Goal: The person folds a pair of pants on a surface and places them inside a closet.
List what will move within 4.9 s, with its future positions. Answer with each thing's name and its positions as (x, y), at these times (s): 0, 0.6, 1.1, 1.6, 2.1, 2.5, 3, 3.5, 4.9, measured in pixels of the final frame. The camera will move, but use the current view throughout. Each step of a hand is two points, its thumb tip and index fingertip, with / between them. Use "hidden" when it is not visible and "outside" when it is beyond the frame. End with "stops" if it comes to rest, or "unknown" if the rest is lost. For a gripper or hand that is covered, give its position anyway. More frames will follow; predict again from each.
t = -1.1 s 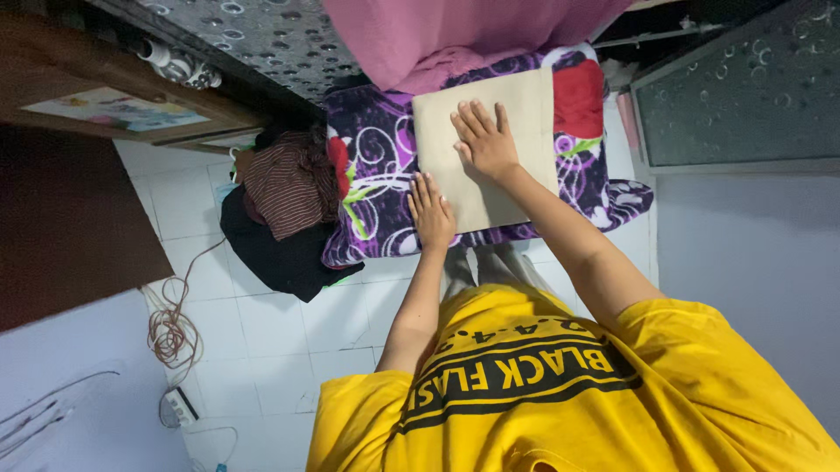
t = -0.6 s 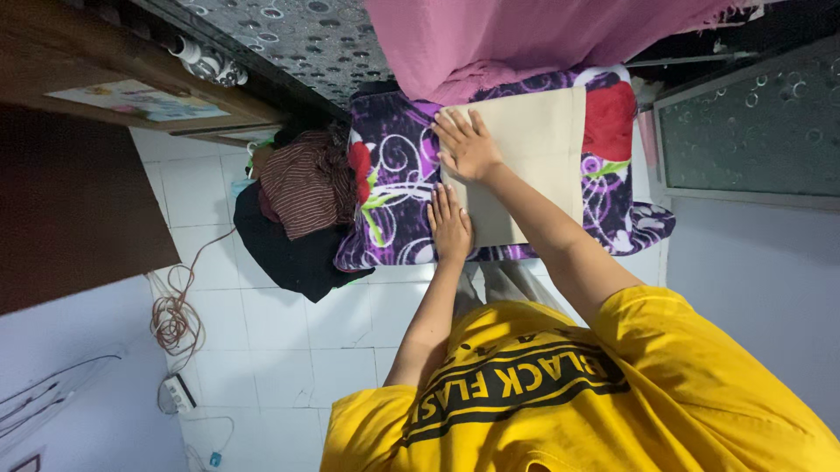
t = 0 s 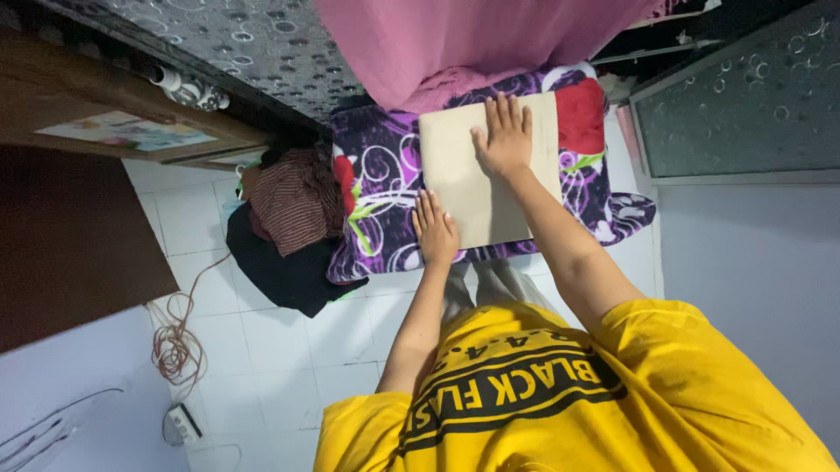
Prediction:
left hand: (448, 215)/(428, 191) (433, 200)/(430, 201) (434, 206)/(428, 208) (460, 176)/(439, 149) (462, 137)/(448, 108) (458, 135)/(446, 107) (458, 146)/(445, 115) (455, 213)/(434, 191) (453, 220)/(434, 195)
right hand: (473, 129)/(491, 95) (472, 156)/(484, 126) (504, 187)/(513, 157) (505, 153)/(515, 122) (492, 129)/(507, 100) (498, 116)/(509, 90) (511, 186)/(532, 153) (473, 206)/(475, 178) (494, 175)/(529, 142)

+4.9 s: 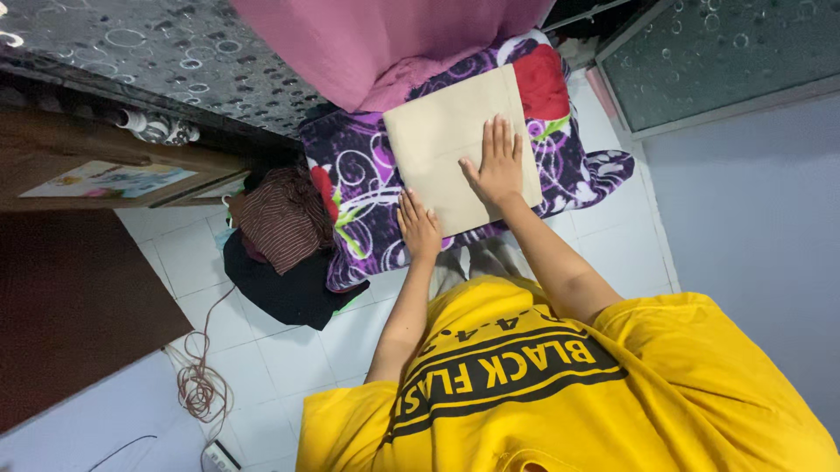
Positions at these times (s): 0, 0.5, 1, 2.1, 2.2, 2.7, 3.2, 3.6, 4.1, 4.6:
folded beige pants: (463, 152) (464, 148) (473, 145) (567, 74) (585, 70) (699, 52) (782, 8) outside outside outside
left hand: (432, 211)/(408, 190) (417, 165)/(397, 158) (422, 147)/(408, 153) (498, 85)/(471, 81) (514, 81)/(488, 78) (606, 72)/(570, 74) (675, 38)/(632, 41) outside outside outside
right hand: (462, 160)/(491, 121) (495, 143)/(518, 137) (499, 132)/(509, 131) (599, 65)/(601, 72) (615, 63)/(616, 70) (722, 45)/(716, 52) (782, 14)/(776, 21) outside outside outside

